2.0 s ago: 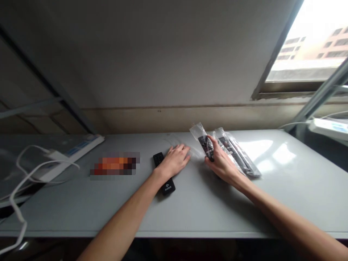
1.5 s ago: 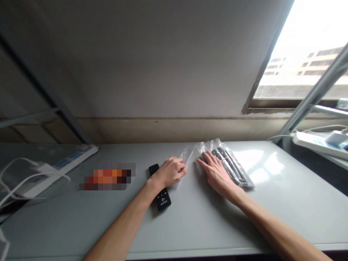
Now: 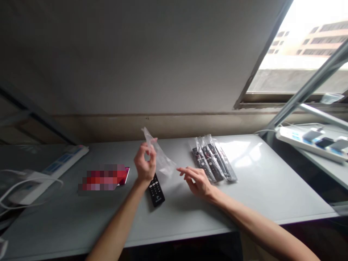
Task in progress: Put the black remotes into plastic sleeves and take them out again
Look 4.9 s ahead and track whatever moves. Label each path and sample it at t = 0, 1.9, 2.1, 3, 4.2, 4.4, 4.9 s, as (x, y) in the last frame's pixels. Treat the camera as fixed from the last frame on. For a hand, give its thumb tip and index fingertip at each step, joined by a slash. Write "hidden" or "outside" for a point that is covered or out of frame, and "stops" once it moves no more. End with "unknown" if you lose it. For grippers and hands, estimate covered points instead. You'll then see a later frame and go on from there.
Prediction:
black remote control: (154, 186) (196, 158) (196, 157) (190, 156) (167, 168) (181, 165) (189, 166)
clear plastic sleeve: (159, 154) (156, 157) (157, 157) (152, 159) (173, 166) (184, 162) (190, 161)
left hand: (154, 148)/(156, 149) (173, 159)/(177, 155) (174, 158)/(177, 155) (175, 160)/(176, 157) (179, 165)/(182, 161) (183, 169)/(188, 154) (189, 169)/(186, 150)
right hand: (187, 177)/(174, 170) (210, 147)/(207, 149) (211, 146)/(208, 149) (204, 150)/(204, 151) (187, 166)/(184, 164) (197, 156)/(194, 158) (204, 150)/(208, 140)

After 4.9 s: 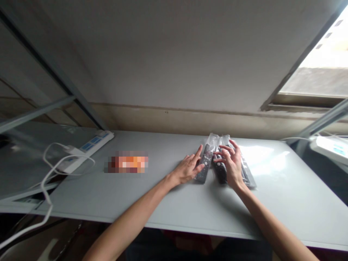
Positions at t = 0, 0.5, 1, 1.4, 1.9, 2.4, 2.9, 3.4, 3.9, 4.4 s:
left hand: (204, 167)/(203, 147) (196, 163)/(205, 151) (188, 152)/(188, 139) (190, 154)/(188, 144) (190, 154)/(188, 144) (189, 154)/(187, 141) (180, 138)/(180, 129) (180, 135)/(179, 126) (179, 133)/(176, 124) (179, 133)/(176, 124)
right hand: (223, 150)/(228, 141) (208, 162)/(201, 159) (241, 144)/(238, 137) (241, 151)/(238, 144) (239, 148)/(248, 137) (239, 147)/(248, 138) (242, 139)/(245, 130) (240, 135)/(242, 127) stops

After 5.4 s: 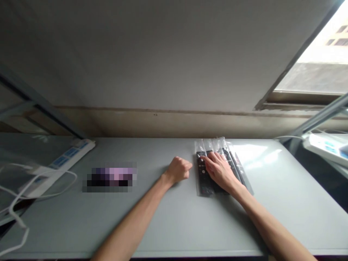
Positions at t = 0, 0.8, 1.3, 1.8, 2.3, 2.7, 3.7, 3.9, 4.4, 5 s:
black remote control: (204, 173) (204, 173) (204, 173) (203, 166) (197, 163) (211, 156) (177, 173) (176, 183) (175, 186) (171, 194)
clear plastic sleeve: (203, 167) (203, 167) (203, 167) (199, 160) (190, 153) (202, 154) (218, 134) (205, 152) (205, 147) (189, 157)
left hand: (184, 169)/(186, 173) (184, 175)/(186, 177) (185, 170)/(187, 174) (188, 164)/(194, 163) (191, 154)/(186, 151) (185, 157)/(184, 149) (179, 152)/(181, 160) (188, 159)/(180, 150) (182, 163)/(176, 149) (185, 166)/(187, 154)
right hand: (207, 163)/(201, 158) (198, 172)/(197, 160) (200, 168)/(198, 160) (201, 168)/(199, 154) (198, 175)/(198, 150) (226, 140)/(225, 150) (240, 138)/(244, 140) (223, 147)/(232, 142) (224, 148)/(239, 139) (208, 158)/(215, 139)

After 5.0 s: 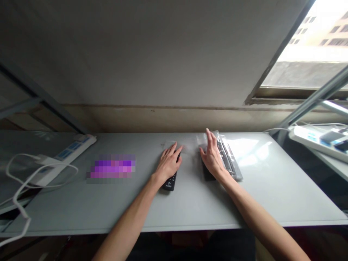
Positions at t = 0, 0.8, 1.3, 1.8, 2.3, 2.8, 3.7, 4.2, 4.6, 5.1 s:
left hand: (180, 157)/(182, 146) (176, 155)/(175, 147) (173, 156)/(173, 146) (173, 156)/(173, 147) (173, 156)/(173, 147) (174, 156)/(173, 147) (173, 156)/(172, 147) (173, 156)/(171, 146) (173, 156)/(172, 145) (177, 158)/(176, 148)
right hand: (201, 148)/(207, 130) (188, 160)/(186, 148) (192, 159)/(187, 149) (202, 154)/(195, 143) (206, 157)/(201, 142) (198, 160)/(191, 147) (194, 158)/(189, 149) stops

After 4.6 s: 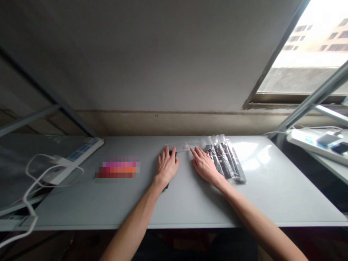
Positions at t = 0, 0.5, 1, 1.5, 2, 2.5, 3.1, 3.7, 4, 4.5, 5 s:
black remote control: (214, 162) (214, 162) (214, 162) (214, 164) (218, 162) (188, 154) (194, 145) (185, 145) (169, 139) (165, 141) (169, 142)
clear plastic sleeve: (212, 158) (212, 158) (212, 158) (213, 160) (218, 156) (183, 149) (188, 145) (212, 121) (197, 120) (190, 142) (186, 145)
left hand: (175, 158)/(174, 148) (178, 159)/(177, 150) (175, 158)/(173, 148) (174, 158)/(174, 149) (172, 157)/(174, 149) (184, 150)/(183, 143) (176, 145)/(175, 140) (178, 145)/(179, 148) (172, 144)/(172, 140) (169, 143)/(169, 140) (172, 144)/(171, 142)
right hand: (195, 159)/(191, 149) (194, 159)/(190, 149) (208, 158)/(208, 150) (207, 161)/(208, 151) (212, 159)/(218, 144) (186, 164)/(192, 141) (211, 143)/(209, 155) (239, 90)/(231, 101) (218, 128)/(219, 133) (208, 140)/(208, 141) (204, 142)/(205, 135)

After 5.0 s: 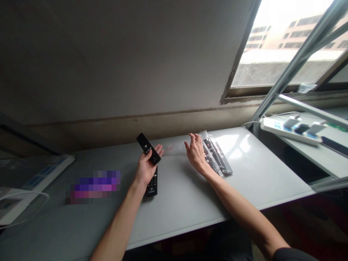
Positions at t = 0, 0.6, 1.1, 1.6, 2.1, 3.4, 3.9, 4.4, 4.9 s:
black remote control: (148, 149) (153, 149) (152, 150) (177, 165) (172, 174) (162, 177) stops
black remote in clear sleeve: (210, 157) (210, 157) (210, 157) (210, 157) (210, 157) (204, 157) (174, 139) (163, 153) (159, 152)
left hand: (154, 149)/(153, 147) (157, 151)/(157, 148) (156, 151)/(156, 149) (182, 169)/(182, 165) (166, 161)/(165, 168) (166, 165)/(169, 163) (165, 167)/(167, 167) (164, 152)/(166, 153) (149, 146)/(153, 145)
right hand: (187, 142)/(188, 135) (185, 151)/(182, 152) (185, 153)/(181, 150) (178, 148)/(180, 155) (170, 158)/(173, 161) (207, 161)/(206, 146) (182, 151)/(186, 136) (176, 162)/(177, 144) (186, 144)/(186, 151)

